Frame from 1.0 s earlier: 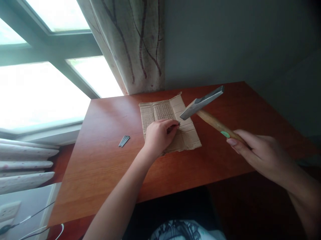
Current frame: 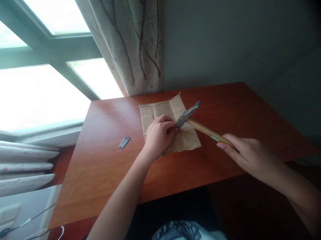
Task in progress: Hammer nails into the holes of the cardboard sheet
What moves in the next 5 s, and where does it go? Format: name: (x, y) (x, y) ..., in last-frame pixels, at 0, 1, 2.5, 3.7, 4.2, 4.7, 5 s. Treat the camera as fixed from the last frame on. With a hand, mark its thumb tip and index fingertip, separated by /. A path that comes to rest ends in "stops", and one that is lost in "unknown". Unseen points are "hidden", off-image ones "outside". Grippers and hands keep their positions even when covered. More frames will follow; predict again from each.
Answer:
wooden-handled hammer: (200, 127) (201, 124) hidden (249, 88) (245, 90) stops
left hand: (175, 128)/(177, 130) (169, 136)/(174, 133) (143, 133)/(145, 124) (123, 140)/(123, 142) (122, 140)/(122, 143) (122, 141)/(122, 143) (121, 135)/(119, 138)

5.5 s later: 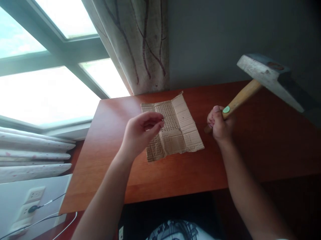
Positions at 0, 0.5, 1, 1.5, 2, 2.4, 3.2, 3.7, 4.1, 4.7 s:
wooden-handled hammer: (251, 89) (253, 88) (252, 88) (252, 88) (241, 89) (207, 107) (201, 122) (203, 121) (203, 122) (203, 124)
small metal nail: (163, 122) (176, 125) (176, 125) (178, 126) stops
left hand: (163, 124)/(161, 121) (175, 126)/(176, 125) (175, 127)/(176, 126) (175, 128)/(177, 127) (175, 129)/(177, 128) (175, 129)/(178, 129) (174, 129)/(177, 128) (174, 129)/(177, 129) (174, 130)/(177, 129) (173, 130)/(176, 126)
right hand: (217, 107)/(216, 122) (217, 106)/(217, 121) (217, 106)/(217, 121) (217, 106)/(217, 121) (213, 107)/(215, 120) (214, 127)/(220, 134) (221, 140)/(237, 148) (222, 140)/(238, 149) (223, 143)/(239, 152) (221, 144)/(237, 153)

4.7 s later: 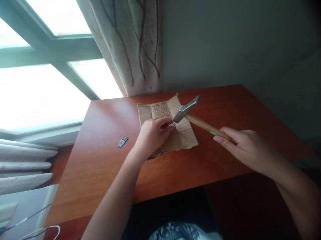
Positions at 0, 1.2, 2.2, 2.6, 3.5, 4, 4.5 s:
wooden-handled hammer: (197, 122) (194, 124) (193, 125) (239, 86) (236, 97) (234, 102) (234, 102)
left hand: (170, 128)/(173, 125) (170, 136)/(171, 130) stops
right hand: (214, 139)/(227, 147) (209, 141)/(220, 148) (210, 141)/(219, 148) (210, 107)/(214, 121) (206, 107)/(208, 118) stops

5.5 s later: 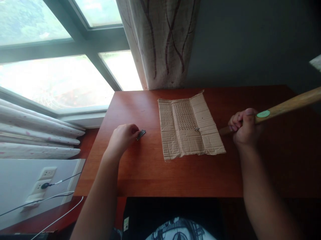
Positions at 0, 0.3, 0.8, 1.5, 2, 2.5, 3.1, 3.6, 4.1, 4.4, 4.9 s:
wooden-handled hammer: (296, 103) (297, 102) (299, 101) (301, 99) (306, 97) (307, 96) (303, 96) (304, 95) (304, 95) (300, 94) (237, 114)
small metal nail: hidden hidden hidden (138, 132) (139, 122) (194, 123) (193, 124) (195, 125) (194, 126) stops
left hand: (138, 133)/(138, 135) (139, 132)/(138, 135) (139, 133)/(138, 135) (138, 133)/(137, 135) (141, 126)/(140, 123) (192, 125)/(193, 125) (191, 125)/(192, 125) (191, 126)/(194, 126) (190, 128)/(193, 128) stops
right hand: (245, 109)/(242, 122) (245, 110)/(242, 122) (246, 109)/(243, 123) (246, 110)/(243, 123) (247, 109)/(242, 122) (249, 108)/(243, 123) (249, 108)/(242, 123) (250, 108)/(242, 123) (249, 108)/(242, 123) (248, 108)/(241, 122) (251, 138)/(260, 147)

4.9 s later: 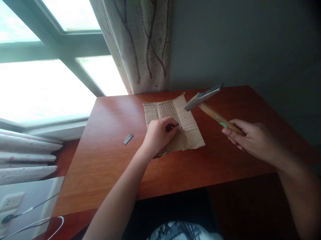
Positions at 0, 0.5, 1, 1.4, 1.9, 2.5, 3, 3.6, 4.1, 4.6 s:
wooden-handled hammer: (211, 112) (200, 119) (204, 118) (200, 122) (202, 121) (196, 124) (194, 127) (275, 89) (247, 98) (242, 99)
left hand: (174, 129)/(177, 128) (174, 128)/(176, 129) (175, 129)/(176, 129) (175, 129)/(176, 130) (173, 133)/(175, 128) (173, 133)/(174, 129) (173, 134)/(174, 129) (173, 133)/(173, 129) (173, 134)/(174, 129) (143, 127)/(144, 121)
right hand: (222, 131)/(230, 138) (221, 136)/(238, 146) (221, 138)/(235, 147) (220, 141)/(233, 149) (220, 141)/(235, 149) (215, 142)/(229, 150) (213, 143)/(225, 150) (230, 110)/(232, 125) (217, 110)/(219, 123) (214, 112)/(216, 126)

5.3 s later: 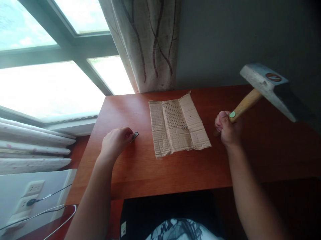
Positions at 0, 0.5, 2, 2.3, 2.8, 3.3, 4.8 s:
wooden-handled hammer: (253, 98) (254, 99) (270, 99) (270, 99) (268, 99) hidden (208, 118)
small metal nail: hidden (132, 135) (179, 124) stops
left hand: (134, 135)/(131, 137) (132, 135)/(130, 137) (178, 124)/(178, 125) (178, 125)/(179, 125) (178, 127)/(179, 126) (178, 128)/(179, 128) (178, 130)/(179, 126)
right hand: (221, 112)/(224, 126) (222, 113)/(225, 127) (229, 112)/(229, 127) stops

